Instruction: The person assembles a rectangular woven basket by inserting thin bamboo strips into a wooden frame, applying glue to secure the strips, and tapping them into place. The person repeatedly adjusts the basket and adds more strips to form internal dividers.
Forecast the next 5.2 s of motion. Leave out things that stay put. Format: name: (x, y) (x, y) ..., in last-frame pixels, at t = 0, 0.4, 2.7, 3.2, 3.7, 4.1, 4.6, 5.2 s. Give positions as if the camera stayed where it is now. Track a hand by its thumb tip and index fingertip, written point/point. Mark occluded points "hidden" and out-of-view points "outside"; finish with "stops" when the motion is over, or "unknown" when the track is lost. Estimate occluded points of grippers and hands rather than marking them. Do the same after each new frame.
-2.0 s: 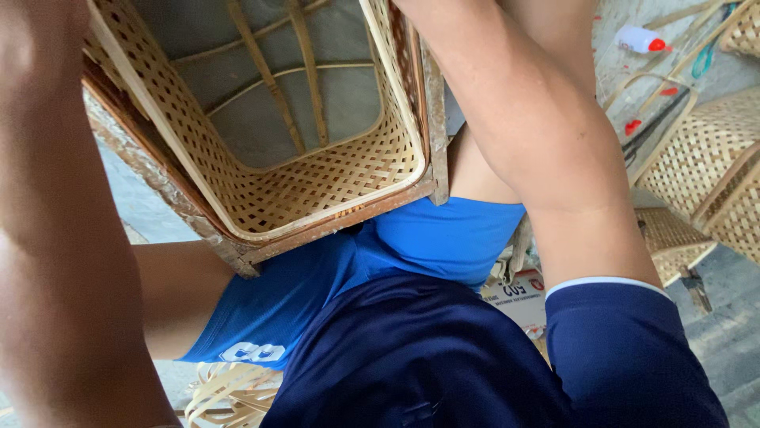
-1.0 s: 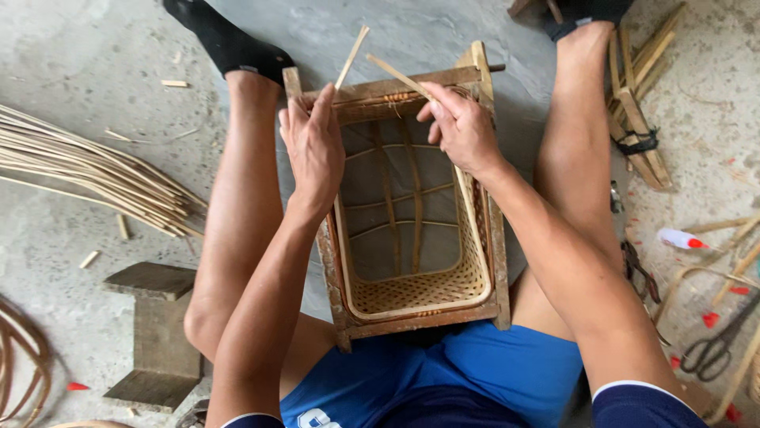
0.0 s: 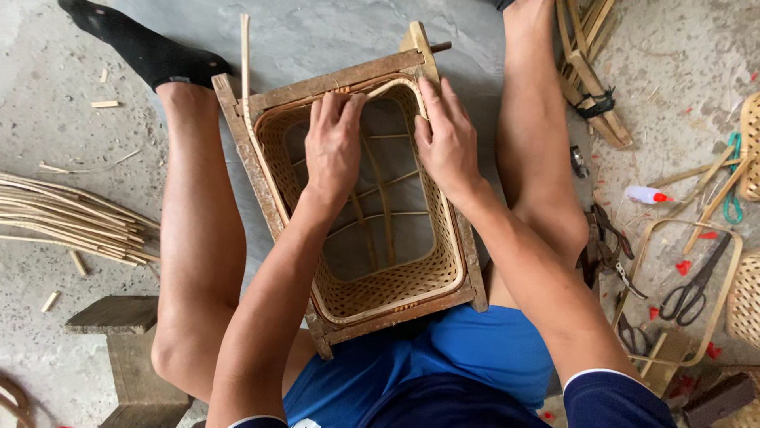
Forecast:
rectangular woven basket in wooden frame: (362, 200) (357, 201) (376, 181) (382, 189) (370, 179) (365, 179) (369, 183) (358, 189)
thin pale bamboo rim strip: (394, 304) (395, 305) (398, 283) (398, 288) (395, 286) (393, 288) (395, 291) (389, 293)
left hand: (352, 119)/(360, 95) (343, 102)/(352, 108) unknown
right hand: (420, 118)/(427, 77) (420, 116)/(422, 80) (314, 248)/(326, 238) (309, 233)/(314, 226) (334, 49)/(343, 51) (337, 88)/(329, 96) (336, 100)/(325, 98) (346, 104)/(350, 95)

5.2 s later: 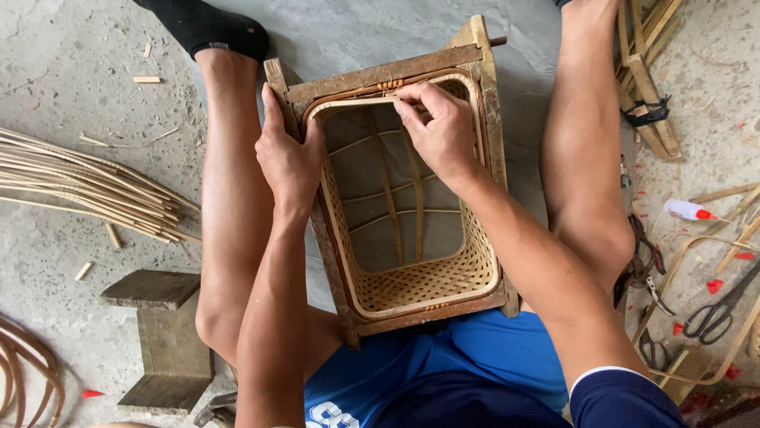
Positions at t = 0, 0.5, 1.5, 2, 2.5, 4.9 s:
rectangular woven basket in wooden frame: (399, 193) (398, 195) (352, 197) (370, 193) (391, 189) hidden
thin pale bamboo rim strip: (425, 303) (426, 307) (368, 314) (391, 305) (419, 296) hidden
metal cutting shears with dark handles: (648, 281) (648, 281) (618, 275) (550, 249) (443, 208) (382, 163)
left hand: (314, 121)/(262, 83) (372, 126)/(368, 92) (295, 146)/(293, 136) unknown
right hand: (396, 104)/(402, 95) (393, 107)/(396, 101) (597, 283)/(629, 285) (654, 312)/(671, 295) (437, 225)/(439, 212) (361, 151)/(376, 150)

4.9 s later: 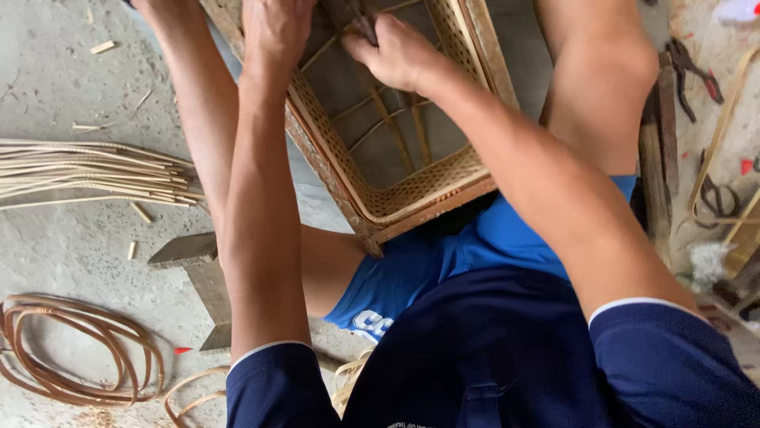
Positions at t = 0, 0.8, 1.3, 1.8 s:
metal cutting shears with dark handles: (362, 24) (361, 31) (706, 50) (663, 68)
right hand: (342, 30)/(360, 29) (353, 34)/(372, 65) (679, 50)/(711, 44) outside

